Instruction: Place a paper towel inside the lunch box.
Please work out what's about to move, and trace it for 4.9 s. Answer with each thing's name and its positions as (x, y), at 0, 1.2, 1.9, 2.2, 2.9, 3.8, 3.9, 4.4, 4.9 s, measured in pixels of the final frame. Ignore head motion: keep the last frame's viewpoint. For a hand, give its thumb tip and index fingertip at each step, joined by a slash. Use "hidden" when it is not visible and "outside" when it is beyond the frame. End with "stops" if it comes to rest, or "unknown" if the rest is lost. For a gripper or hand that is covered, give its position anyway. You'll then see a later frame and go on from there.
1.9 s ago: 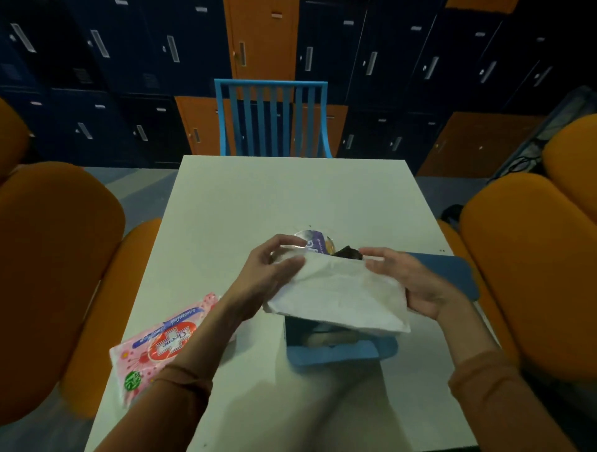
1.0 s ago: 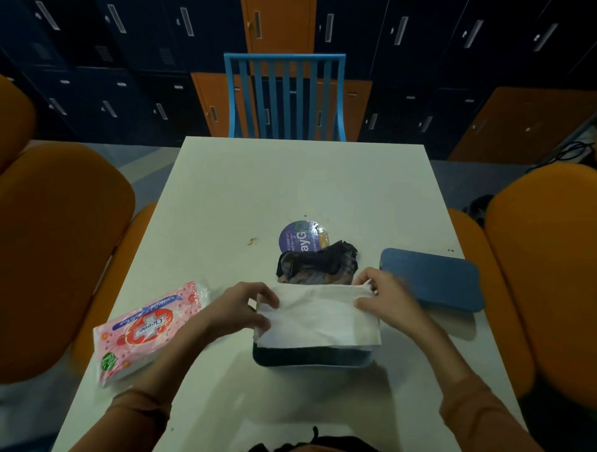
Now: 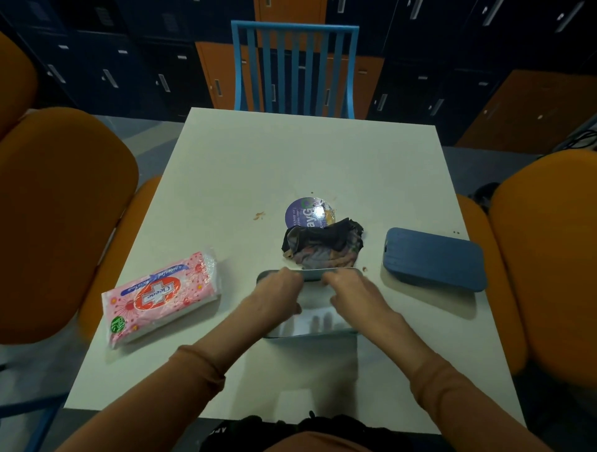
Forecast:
pink paper towel pack: (160, 297) (160, 297) (163, 285) (170, 282) (172, 271) (178, 295) stops
white folded paper towel: (313, 308) (302, 310) (302, 310) (302, 310) (302, 310) (302, 310) (302, 310) (302, 310) hidden
white folded paper towel: hidden hidden hidden hidden (175, 247) (236, 259) (243, 258) (282, 288) (308, 322)
left hand: (300, 306)/(296, 281) (206, 270)/(202, 240) (203, 301)/(182, 242) (205, 294)/(187, 240) (200, 289)/(181, 237) (222, 283)/(205, 240) (214, 247)/(217, 239) (259, 280)/(269, 250) (276, 305)/(286, 296)
right hand: (341, 291)/(326, 279) (221, 242)/(221, 247) (217, 270)/(212, 278) (214, 263)/(207, 265) (217, 232)/(233, 231) (310, 232)/(307, 224) (315, 233)/(315, 222) (359, 253)/(357, 251) (352, 288)/(357, 286)

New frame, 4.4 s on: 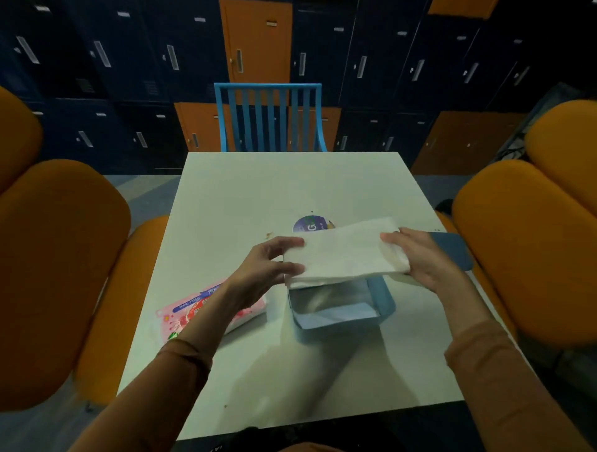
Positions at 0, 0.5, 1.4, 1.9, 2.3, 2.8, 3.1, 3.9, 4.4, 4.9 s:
pink paper towel pack: (207, 312) (207, 312) (207, 312) (207, 312) (215, 302) (210, 290) (229, 273) (263, 281) (264, 276) (240, 292)
white folded paper towel: (345, 252) (349, 297) (340, 305) (331, 301) stops
white folded paper towel: hidden hidden hidden hidden hidden hidden hidden (301, 237) (329, 231) (353, 235)
left hand: (302, 271)/(306, 245) (311, 300)/(316, 293) (314, 308)/(317, 291) (276, 265)/(284, 255) (251, 322)/(225, 264) (239, 305)/(210, 267) (256, 284)/(223, 252) (280, 301)/(259, 257) (278, 299)/(256, 253) (264, 303)/(239, 265)
right hand: (381, 237)/(377, 238) (372, 278)/(375, 277) (358, 300)/(344, 283) (308, 268)/(311, 264) (256, 276)/(259, 266) (251, 265)/(252, 266) (237, 241)/(240, 243) (300, 229)/(306, 229) (354, 218)/(352, 210) (385, 223)/(385, 214)

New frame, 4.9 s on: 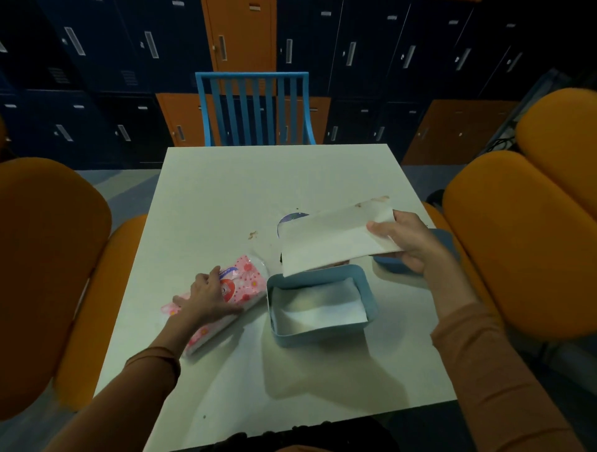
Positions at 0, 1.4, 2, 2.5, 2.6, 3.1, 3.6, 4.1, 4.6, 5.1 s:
pink paper towel pack: (219, 298) (218, 300) (218, 300) (218, 300) (219, 295) (219, 269) (220, 269) (220, 273) (210, 270) (194, 278)
white folded paper towel: (336, 237) (334, 303) (322, 306) (304, 309) stops
white folded paper towel: hidden hidden hidden hidden hidden hidden hidden (248, 241) (244, 227) (270, 220)
left hand: (246, 307)/(219, 268) (293, 294)/(296, 279) (305, 299)/(311, 284) (252, 296)/(224, 258) (253, 316)/(224, 262) (244, 291)/(217, 249) (248, 289)/(213, 244) (247, 293)/(214, 249) (241, 288)/(209, 244) (223, 296)/(199, 253)
right hand: (367, 225)/(367, 215) (355, 278)/(355, 272) (338, 300)/(332, 292) (283, 245)/(279, 247) (272, 245)/(270, 243) (260, 240)/(257, 239) (236, 235)/(239, 238) (241, 229)/(247, 232) (251, 218)/(262, 223) (297, 187)/(298, 192)

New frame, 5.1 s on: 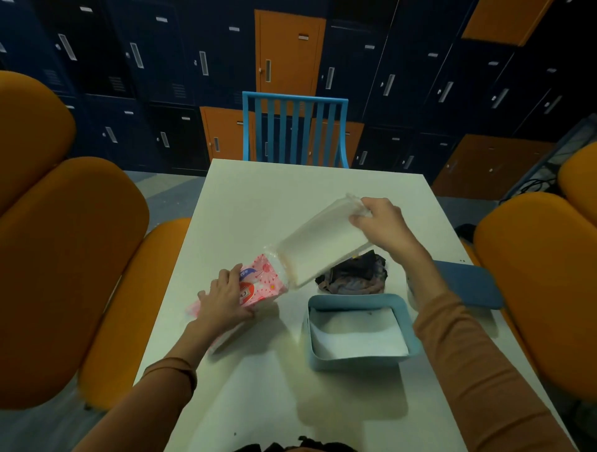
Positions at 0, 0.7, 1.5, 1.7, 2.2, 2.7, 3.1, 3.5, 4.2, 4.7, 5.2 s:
pink paper towel pack: (244, 291) (214, 338) stops
white folded paper towel: (322, 241) (282, 267) (264, 312) (267, 316) (271, 360) (273, 413) (273, 420) (252, 363) (258, 320) (220, 373) (219, 362)
left hand: (261, 310)/(241, 265) (274, 254)/(274, 256) (261, 320)/(253, 293) (255, 292)/(256, 285) (264, 296)/(256, 280) (259, 365)/(248, 342) (263, 388)/(235, 376) (246, 334)/(247, 326) (212, 317)/(212, 307) (191, 382)/(183, 364) (193, 373)/(189, 362)
right hand: (353, 213)/(352, 217) (290, 263)/(289, 257) (273, 302)/(269, 285) (273, 287)/(269, 280) (272, 284)/(265, 288) (274, 348)/(261, 338) (272, 377)/(269, 343) (253, 338)/(271, 305) (287, 313)/(282, 301) (255, 377)/(257, 347) (260, 359)/(253, 349)

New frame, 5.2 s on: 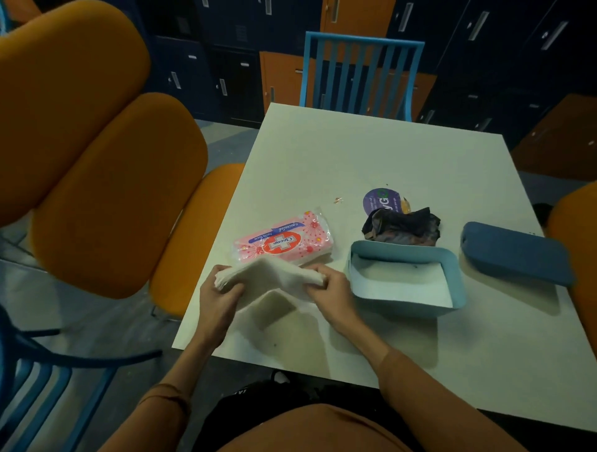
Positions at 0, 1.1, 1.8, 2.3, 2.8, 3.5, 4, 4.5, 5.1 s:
pink paper towel pack: (283, 242) (283, 242) (283, 242) (287, 237) (285, 231) (297, 243) (298, 236) (283, 243) (288, 240)
white folded paper towel: (270, 279) (409, 281) stops
left hand: (247, 285)/(244, 275) (371, 269)/(377, 251) (362, 215)/(360, 197) (316, 262)/(302, 206) (319, 248)/(299, 204) (318, 262)/(287, 210) (324, 244)/(289, 189) (316, 239)/(281, 171) (278, 198)/(290, 201)
right hand: (305, 286)/(300, 277) (442, 276)/(450, 272) (430, 222)/(429, 217) (344, 226)/(341, 225) (333, 223)/(327, 231) (317, 220)/(316, 220) (298, 198)/(297, 204) (289, 195)/(276, 192) (301, 187)/(291, 189)

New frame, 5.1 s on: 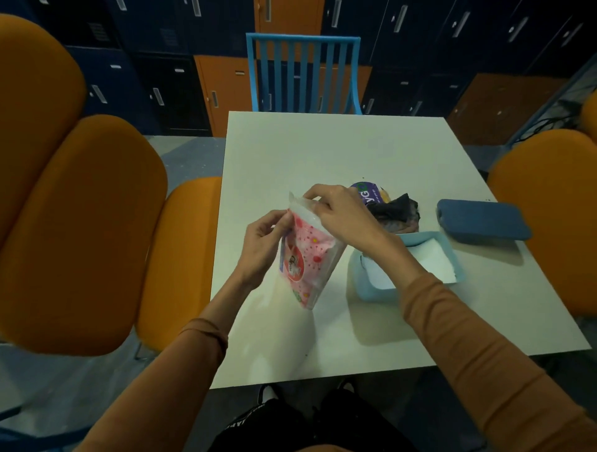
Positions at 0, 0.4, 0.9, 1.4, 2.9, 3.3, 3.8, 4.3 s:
pink paper towel pack: (308, 253) (297, 251) (254, 275) stops
white folded paper towel: hidden (338, 193) (361, 192) (316, 283) (416, 251) (412, 263) (419, 263) (407, 264)
left hand: (288, 214)/(299, 214) (283, 203)/(291, 207) (272, 216)/(269, 214) (294, 273)/(292, 267) (375, 248)/(369, 244) (382, 263)/(370, 260) (376, 253)/(373, 248) (355, 248)/(355, 231)
right hand: (312, 200)/(301, 203) (356, 152)/(346, 147) (412, 152)/(406, 144) (355, 277)/(350, 263) (464, 244)/(462, 244) (444, 252)/(445, 249) (445, 241)/(441, 227) (391, 234)/(383, 229)

